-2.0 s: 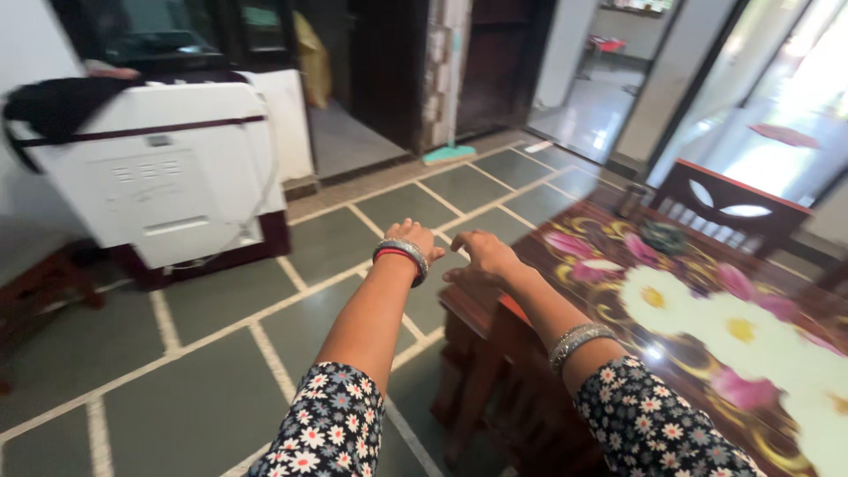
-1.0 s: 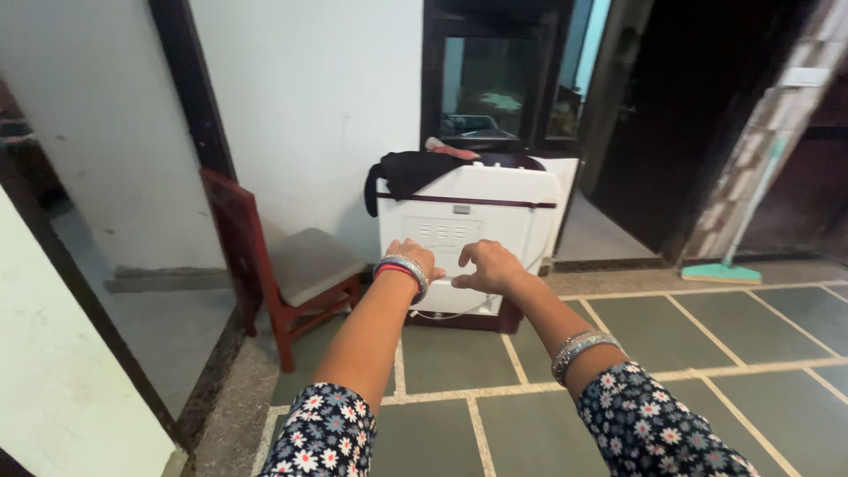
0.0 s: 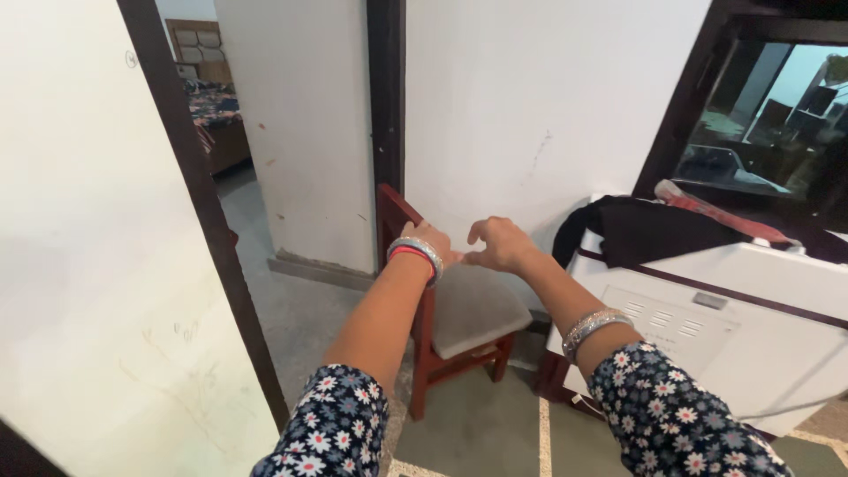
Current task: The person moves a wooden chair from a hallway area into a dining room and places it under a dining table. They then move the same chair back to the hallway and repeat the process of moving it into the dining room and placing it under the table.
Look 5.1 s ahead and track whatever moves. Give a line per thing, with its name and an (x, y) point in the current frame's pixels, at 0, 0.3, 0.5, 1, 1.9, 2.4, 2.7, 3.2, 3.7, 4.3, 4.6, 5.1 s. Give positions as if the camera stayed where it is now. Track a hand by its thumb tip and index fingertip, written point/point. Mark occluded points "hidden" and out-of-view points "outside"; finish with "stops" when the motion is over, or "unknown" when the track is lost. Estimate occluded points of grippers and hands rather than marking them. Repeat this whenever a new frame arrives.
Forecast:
wooden chair with grey seat: (448, 311) (448, 311) (448, 311) (448, 311) (448, 311) (448, 311) (440, 317) (442, 319) (413, 331) (394, 341) (392, 326) (390, 325)
left hand: (463, 256)/(436, 253) (433, 213)/(411, 214) (428, 179)/(411, 175) (448, 123)/(437, 125) (488, 155)/(490, 154) (444, 213)/(457, 210) (409, 246)/(432, 242) (418, 234)/(422, 239) (402, 240)/(404, 246) (396, 250)/(398, 256) (371, 226)/(388, 226) (366, 225)/(388, 228)
right hand: (466, 262)/(475, 241) (431, 208)/(439, 193) (424, 172)/(429, 159) (442, 114)/(447, 105) (481, 146)/(494, 144) (436, 203)/(459, 207) (401, 227)/(425, 229) (411, 247)/(433, 239) (367, 236)/(383, 237) (347, 239)/(355, 242) (347, 243)/(353, 247) (350, 247)/(355, 248)

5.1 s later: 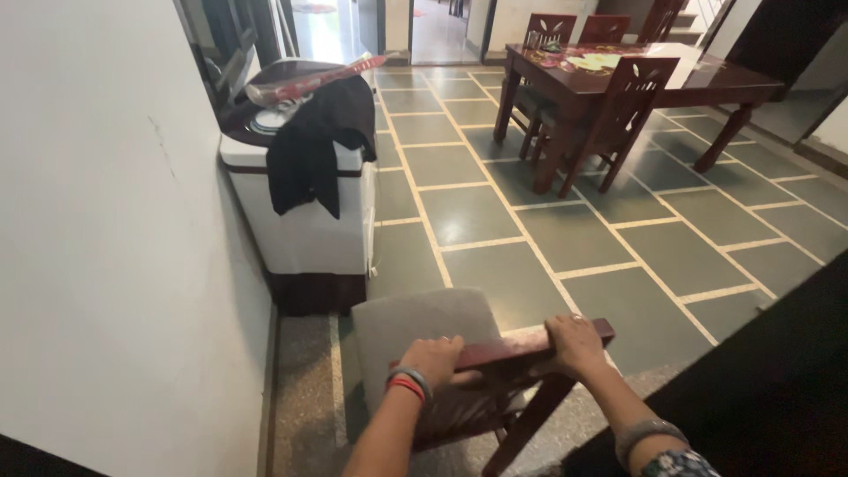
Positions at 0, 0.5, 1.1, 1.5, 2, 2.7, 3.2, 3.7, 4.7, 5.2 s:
wooden chair with grey seat: (470, 388) (456, 386) (456, 342) (462, 320) (466, 302) (477, 267) (494, 246) (517, 222) (561, 186) (589, 175)
left hand: (480, 376)/(451, 352) (463, 371)/(442, 344) (452, 319)/(437, 296) (456, 290)/(442, 270) (460, 268)/(448, 251) (474, 229)/(467, 219) (490, 208)/(485, 200) (514, 186)/(510, 179) (557, 151)/(554, 147) (579, 146)/(577, 142)
right hand: (535, 371)/(552, 337) (519, 371)/(539, 335) (503, 331)/(529, 300) (504, 305)/(530, 279) (506, 285)/(531, 263) (515, 251)/(541, 235) (527, 231)/(555, 218) (549, 212)/(577, 200) (586, 176)/(610, 168) (604, 164)/(628, 157)

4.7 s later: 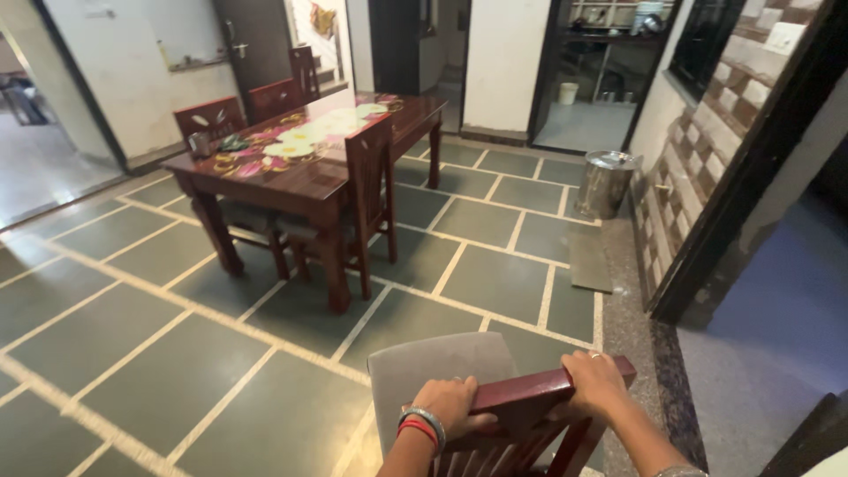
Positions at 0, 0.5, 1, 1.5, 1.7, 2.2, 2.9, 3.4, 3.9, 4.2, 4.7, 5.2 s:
wooden chair with grey seat: (497, 427) (489, 351) (496, 297) (502, 262) (503, 249) (502, 215) (510, 187) (515, 173) (507, 159) (505, 152) (506, 139) (500, 131)
left hand: (495, 421)/(465, 397) (481, 354)/(459, 336) (490, 298)/(470, 286) (495, 260)/(477, 252) (497, 246)/(480, 238) (497, 212)/(483, 207) (502, 177)/(486, 176) (506, 165)/(489, 165) (503, 151)/(488, 153) (501, 143)/(487, 145) (502, 132)/(487, 135) (492, 125)/(478, 128)
right hand: (555, 419)/(571, 377) (535, 359)/(550, 327) (536, 304)/(549, 279) (536, 266)/(547, 245) (536, 251)/(546, 231) (531, 217)/(541, 200) (530, 186)/(537, 172) (532, 171)/(538, 161) (526, 155)/(530, 144) (523, 148)/(527, 138) (519, 136)/(521, 126) (509, 128)/(509, 119)

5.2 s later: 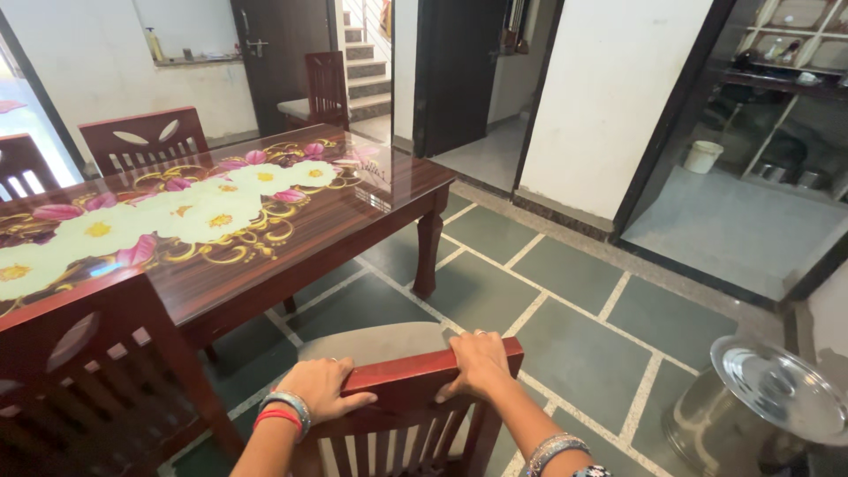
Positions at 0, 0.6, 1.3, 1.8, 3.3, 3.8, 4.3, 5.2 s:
wooden chair with grey seat: (401, 413) (406, 302) (430, 263) (436, 270) (357, 248) (335, 244) (314, 237) (292, 228)
left hand: (373, 397)/(336, 383) (390, 317)/(361, 311) (420, 278)/(391, 280) (428, 282)/(396, 288) (328, 254)/(298, 256) (305, 252)/(275, 253) (286, 243)/(256, 245) (272, 233)/(244, 225)
right hand: (439, 404)/(459, 357) (442, 317)/(452, 285) (458, 274)/(461, 247) (464, 273)/(459, 245) (372, 251)/(371, 224) (350, 250)/(350, 222) (332, 243)/(334, 217) (317, 234)/(319, 207)

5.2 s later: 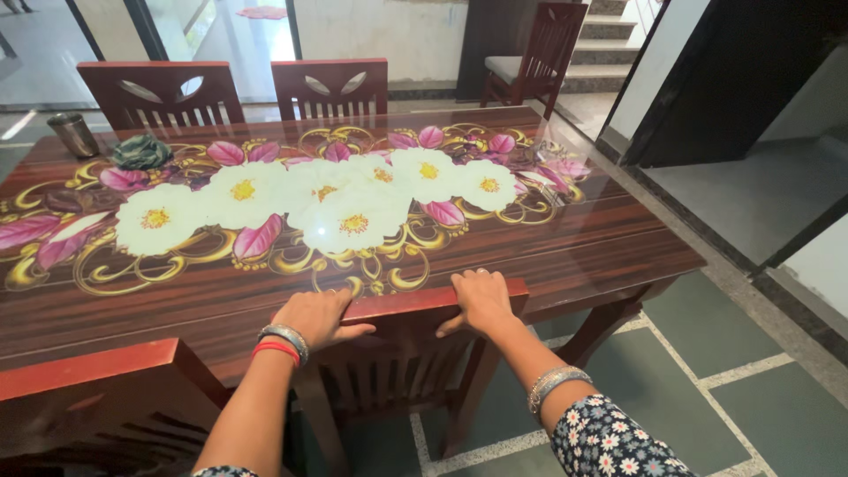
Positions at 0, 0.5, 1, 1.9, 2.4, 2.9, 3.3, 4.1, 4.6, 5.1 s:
wooden chair with grey seat: (391, 358) (409, 358) (396, 339) hidden hidden hidden hidden hidden hidden hidden
left hand: (371, 328)/(344, 292) (393, 329)/(377, 281) (639, 244)/(628, 214) outside outside outside outside/(845, 62) (756, 15)/(732, 14) outside outside
right hand: (439, 338)/(460, 290) (453, 340)/(467, 273) (660, 252)/(668, 209) outside outside outside outside (752, 16)/(756, 8) outside outside

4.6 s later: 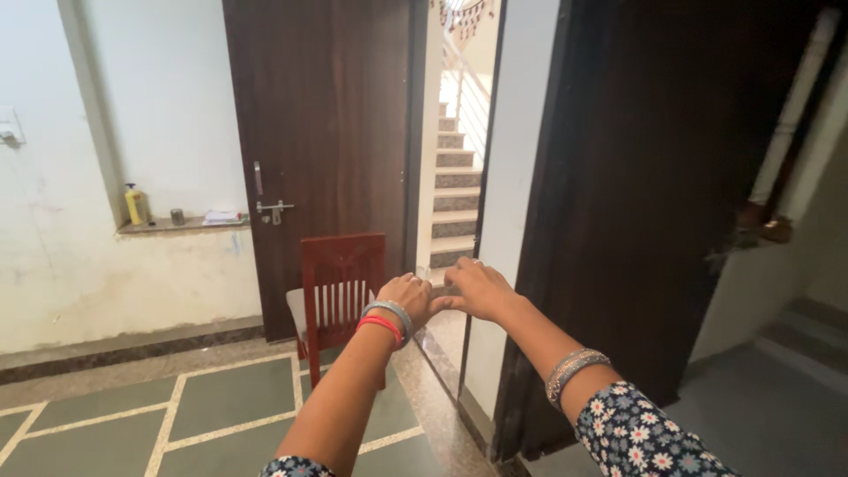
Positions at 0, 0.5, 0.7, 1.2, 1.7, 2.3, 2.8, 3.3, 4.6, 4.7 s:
wooden chair with grey seat: (339, 305) (339, 305) (339, 305) (339, 305) (339, 305) (349, 302) (354, 310) (352, 312) (326, 329) (325, 329)
left hand: (452, 300)/(423, 295) (392, 254)/(369, 250) (378, 230)/(359, 229) (376, 218)/(356, 220) (357, 220)/(340, 223) (339, 245)/(325, 241) (337, 247)/(320, 245) (343, 253)/(323, 252) (339, 255)/(318, 261) (338, 254)/(317, 260)
right hand: (439, 307)/(450, 285) (385, 254)/(396, 242) (373, 232)/(383, 224) (372, 215)/(378, 208) (361, 217)/(364, 212) (355, 241)/(355, 229) (357, 249)/(356, 237) (361, 251)/(358, 240) (354, 254)/(344, 243) (354, 254)/(343, 243)

